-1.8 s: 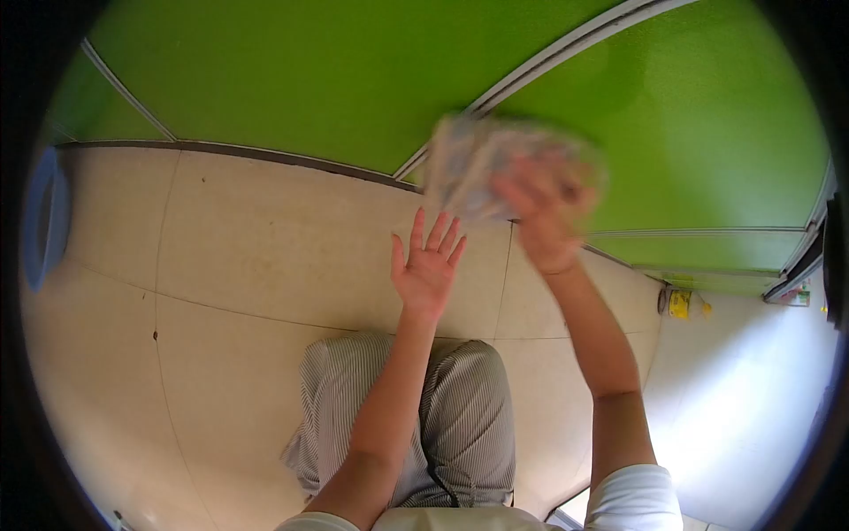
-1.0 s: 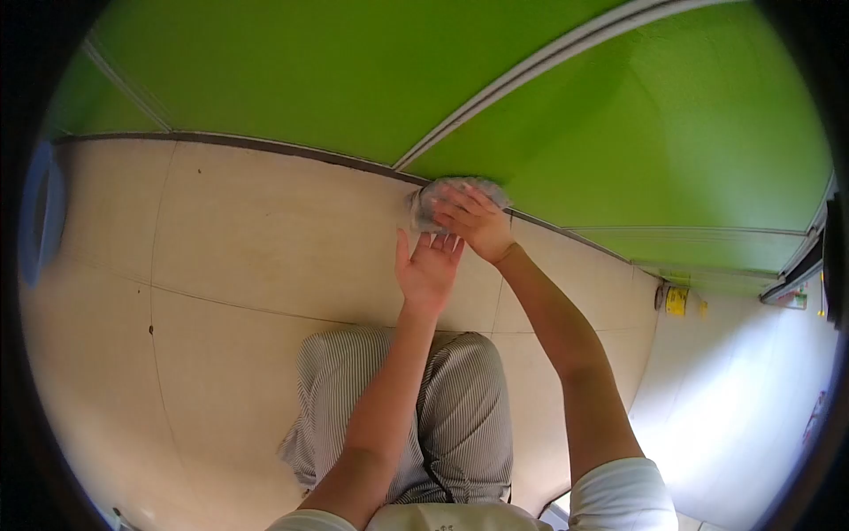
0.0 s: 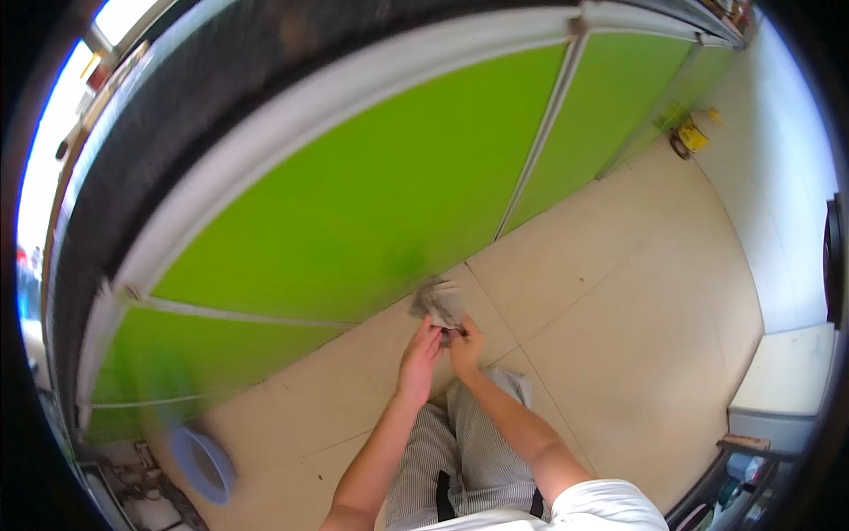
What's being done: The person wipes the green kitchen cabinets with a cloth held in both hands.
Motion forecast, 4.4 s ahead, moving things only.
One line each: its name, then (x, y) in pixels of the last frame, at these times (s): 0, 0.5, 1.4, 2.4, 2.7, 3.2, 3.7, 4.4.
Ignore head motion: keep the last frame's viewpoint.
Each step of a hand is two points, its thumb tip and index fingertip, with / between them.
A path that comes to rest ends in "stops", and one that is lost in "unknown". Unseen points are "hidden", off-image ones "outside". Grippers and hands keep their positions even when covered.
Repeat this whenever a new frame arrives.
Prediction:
gray patterned cleaning cloth: (438, 303) (565, 119) (575, 86) (451, 155) (525, 116) (449, 118) (346, 189) (264, 212)
left hand: (420, 332)/(427, 319) (539, 233)/(542, 123) (538, 225)/(568, 94) (546, 302)/(473, 194) (650, 260)/(598, 137) (492, 338)/(390, 140) (522, 398)/(380, 229) (358, 466)/(235, 304)
right hand: (449, 328)/(452, 312) (529, 247)/(500, 185) (572, 190)/(552, 138) (529, 200)/(524, 182) (566, 176)/(556, 160) (434, 227)/(450, 192) (428, 241)/(440, 194) (294, 304)/(299, 247)

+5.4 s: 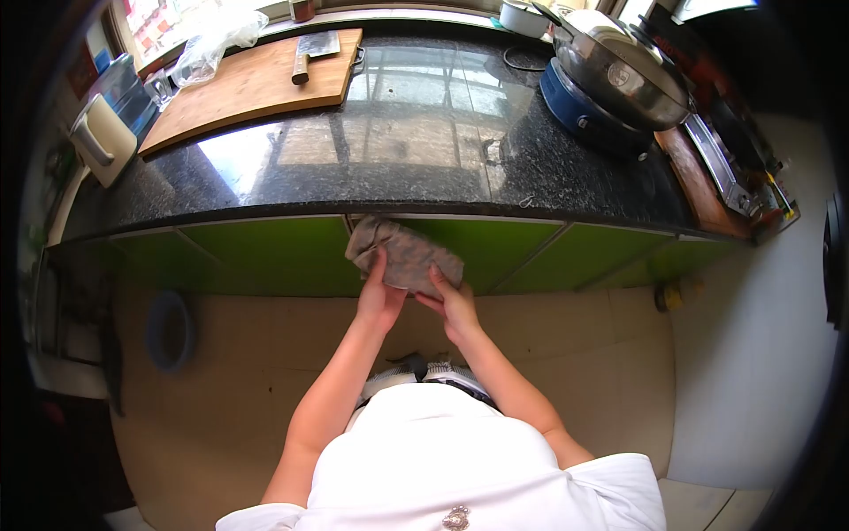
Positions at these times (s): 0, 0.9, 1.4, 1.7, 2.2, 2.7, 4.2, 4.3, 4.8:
gray patterned cleaning cloth: (405, 256) (413, 237) (412, 239) (382, 234) (526, 239) (378, 236) (495, 238) (539, 244) (374, 237)
left hand: (379, 250)/(397, 242) (408, 244)/(390, 233) (399, 230)/(393, 225) (372, 231)/(352, 226) (526, 237)/(503, 231) (369, 234)/(352, 232) (487, 242)/(472, 241) (531, 245)/(517, 244) (361, 240)/(349, 237)
right hand: (435, 270)/(439, 262) (438, 248)/(445, 244) (445, 235)/(455, 234) (407, 235)/(419, 238) (562, 235)/(560, 241) (409, 234)/(420, 235) (532, 235)/(531, 241) (572, 245)/(569, 250) (405, 237)/(414, 245)

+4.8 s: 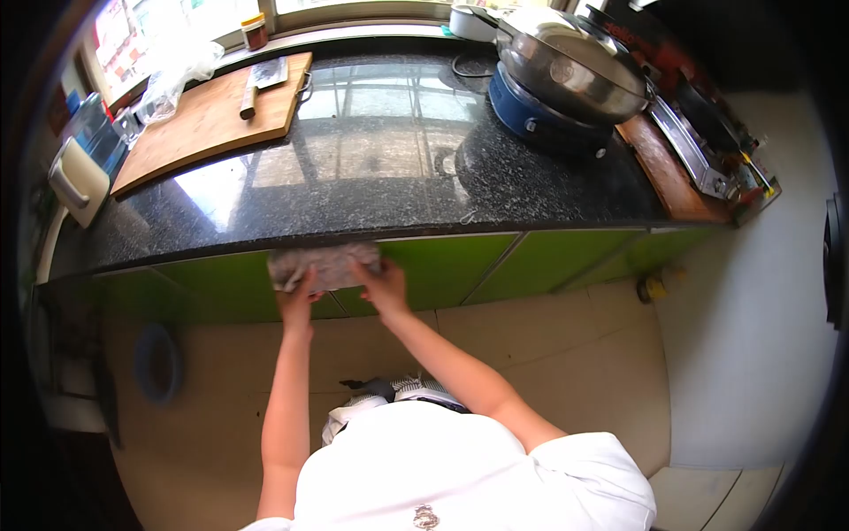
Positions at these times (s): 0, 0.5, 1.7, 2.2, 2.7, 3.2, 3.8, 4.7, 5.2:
gray patterned cleaning cloth: (325, 265) (466, 256) (428, 261) (396, 263) (379, 265) (435, 262) (335, 274) (331, 283) (462, 268)
left hand: (312, 270)/(304, 266) (452, 258)/(439, 254) (417, 263)/(402, 256) (384, 272)/(373, 266) (367, 272)/(352, 265) (423, 272)/(414, 271) (328, 281)/(323, 283) (324, 287)/(317, 288) (447, 273)/(438, 268)
right hand: (354, 263)/(366, 269) (500, 247)/(505, 246) (461, 257)/(468, 254) (430, 254)/(435, 257) (411, 260)/(414, 266) (468, 252)/(471, 254) (367, 265)/(377, 269) (362, 275)/(371, 280) (494, 262)/(495, 267)

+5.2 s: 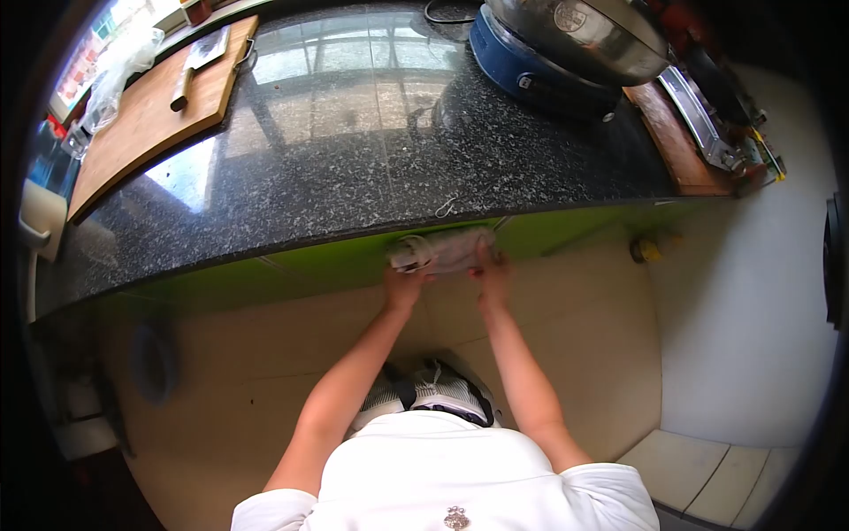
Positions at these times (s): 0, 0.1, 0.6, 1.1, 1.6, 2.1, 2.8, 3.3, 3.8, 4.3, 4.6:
gray patterned cleaning cloth: (443, 251) (443, 251) (316, 275) (424, 257) (370, 270) (409, 266) (458, 252) (363, 273) (436, 256) (386, 270) (484, 255)
left hand: (426, 259)/(416, 251) (431, 259)/(421, 249) (309, 284)/(300, 280) (413, 265)/(403, 258) (362, 274)/(353, 274) (395, 273)/(390, 272) (443, 262)/(436, 259) (353, 280)/(348, 280) (423, 265)/(418, 266) (372, 278)/(367, 276) (474, 259)/(467, 259)
right hand: (481, 244)/(482, 247) (480, 245)/(482, 246) (351, 264)/(357, 267) (459, 249)/(464, 252) (409, 258)/(415, 261) (446, 250)/(449, 258) (495, 244)/(497, 249) (400, 266)/(407, 264) (472, 250)/(479, 250) (426, 258)/(433, 257) (518, 246)/(524, 248)

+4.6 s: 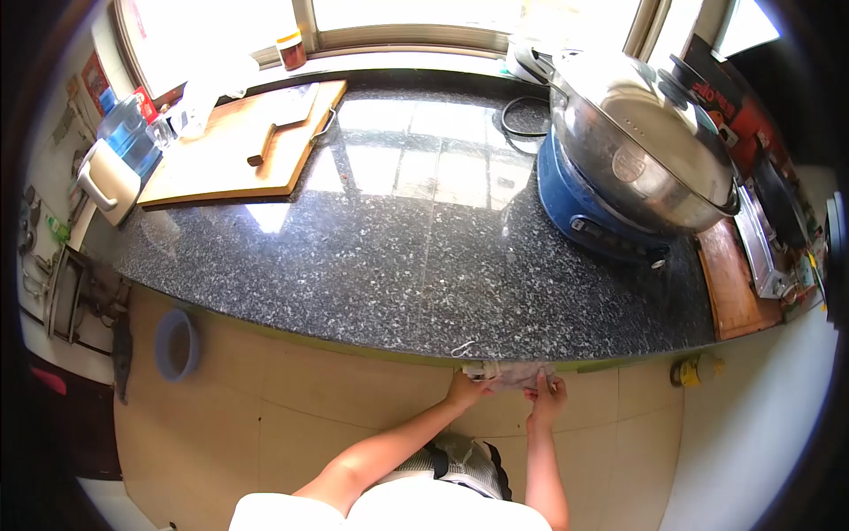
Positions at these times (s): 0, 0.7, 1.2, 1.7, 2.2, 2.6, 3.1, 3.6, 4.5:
gray patterned cleaning cloth: (508, 374) (454, 371) (404, 363) (456, 368) (376, 358) (407, 362) (400, 361) (433, 367) (407, 363)
left hand: (496, 376)/(491, 373) (443, 374)/(441, 367) (390, 367)/(384, 359) (444, 369)/(440, 362) (362, 363)/(358, 356) (396, 366)/(393, 358) (386, 367)/(382, 367) (420, 369)/(418, 363) (395, 364)/(393, 359)
right hand: (541, 373)/(547, 376) (493, 376)/(500, 377) (436, 369)/(447, 369) (495, 378)/(505, 375) (410, 365)/(422, 363) (446, 369)/(456, 368) (431, 367)/(439, 367) (474, 371)/(476, 371) (449, 371)/(449, 367)

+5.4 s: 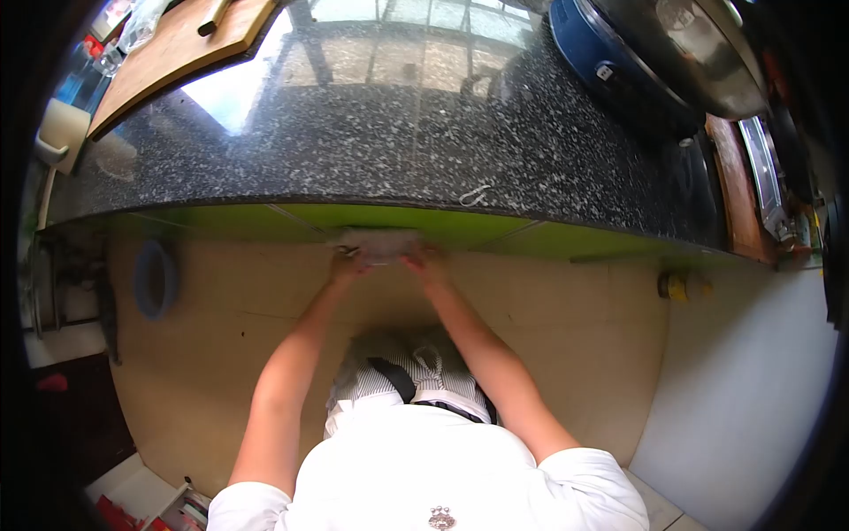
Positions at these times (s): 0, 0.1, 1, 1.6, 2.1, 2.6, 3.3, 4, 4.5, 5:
gray patterned cleaning cloth: (377, 246) (429, 248) (390, 253) (372, 253) (450, 254) (377, 251) (444, 257) (459, 257) (432, 247) (603, 258)
left hand: (362, 252)/(358, 250) (416, 254)/(412, 252) (376, 258)/(377, 257) (363, 254)/(360, 254) (436, 254)/(436, 252) (368, 252)/(367, 253) (430, 258)/(428, 258) (443, 257)/(440, 255) (412, 255)/(408, 254) (581, 264)/(576, 264)
right hand: (416, 248)/(419, 243) (474, 255)/(476, 250) (425, 253)/(421, 251) (401, 253)/(398, 251) (476, 253)/(475, 253) (409, 249)/(404, 250) (466, 258)/(463, 258) (486, 267)/(486, 262) (474, 257)/(471, 251) (634, 288)/(629, 273)

